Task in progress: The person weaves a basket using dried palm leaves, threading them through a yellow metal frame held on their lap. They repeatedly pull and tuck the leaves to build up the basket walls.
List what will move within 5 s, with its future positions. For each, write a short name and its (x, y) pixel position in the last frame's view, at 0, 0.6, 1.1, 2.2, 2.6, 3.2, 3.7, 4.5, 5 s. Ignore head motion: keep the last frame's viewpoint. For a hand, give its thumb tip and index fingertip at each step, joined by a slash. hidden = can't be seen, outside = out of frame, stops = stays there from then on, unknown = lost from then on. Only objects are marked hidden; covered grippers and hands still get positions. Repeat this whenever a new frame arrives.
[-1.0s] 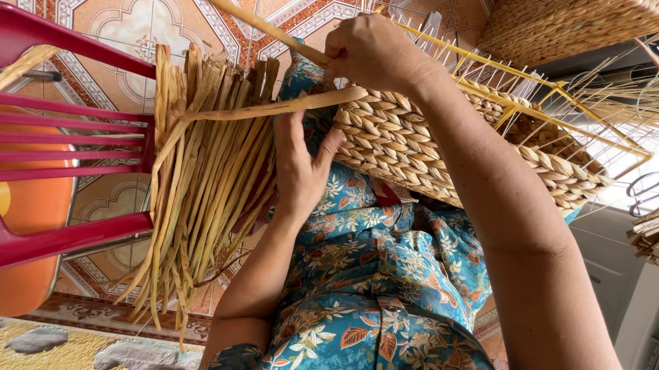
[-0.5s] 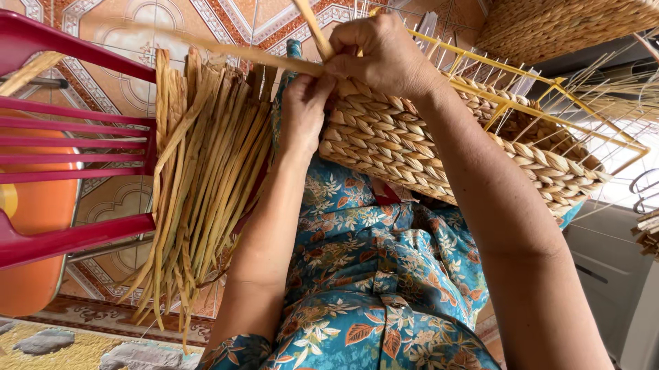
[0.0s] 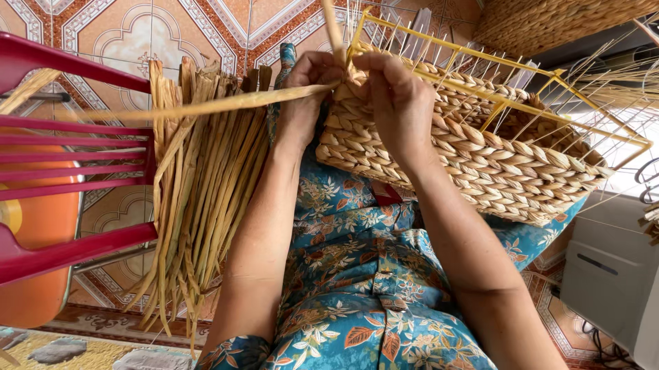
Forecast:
woven basket with yellow metal frame: (468, 134) (478, 137) (479, 139) (476, 147) (476, 141) (471, 142) (470, 138) (468, 130) (467, 144)
dried palm leaf strand: (211, 106) (213, 84) (216, 87) (193, 86) (207, 149) (329, 229) (376, 148) (403, 123) (619, 199)
dried palm leaf strand: (333, 29) (348, 42) (347, 41) (330, 53) (349, 79) (390, 241) (384, 228) stops
left hand: (337, 74)/(338, 65) (341, 120)/(342, 116) (336, 114)/(341, 95) (339, 105)/(328, 94) (345, 108)/(334, 95) (340, 105)/(348, 102) (341, 94)/(338, 92) (321, 83)/(331, 70) (486, 285)/(494, 223)
right hand: (366, 73)/(357, 62) (346, 110)/(360, 101) (351, 111)/(358, 102) (353, 106)/(364, 101) (369, 134)/(373, 122) (375, 218)/(369, 218) (360, 109)/(359, 90) (421, 136)/(432, 134) (648, 214)/(629, 209)

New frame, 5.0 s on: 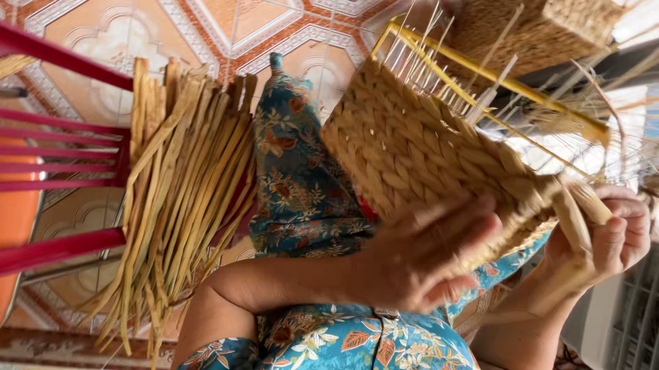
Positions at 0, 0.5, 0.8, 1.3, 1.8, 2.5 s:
woven basket with yellow metal frame: (458, 149) (527, 198) (519, 194) (472, 166) (460, 156) (471, 165)
dried palm leaf strand: (592, 206) outside outside (433, 169) (415, 130) (485, 193)
dried palm leaf strand: (566, 277) (566, 277) (566, 277) (566, 277) (405, 211) (497, 85)
left hand: (477, 280)/(488, 219) outside/(623, 366) outside/(591, 339) (345, 180)/(352, 150) (369, 96)/(364, 79) (373, 100)/(372, 96)
right hand: (617, 220)/(601, 214) outside/(658, 263) outside/(657, 267) (466, 177)/(461, 181) (392, 189)/(397, 167) (401, 106)/(395, 106)

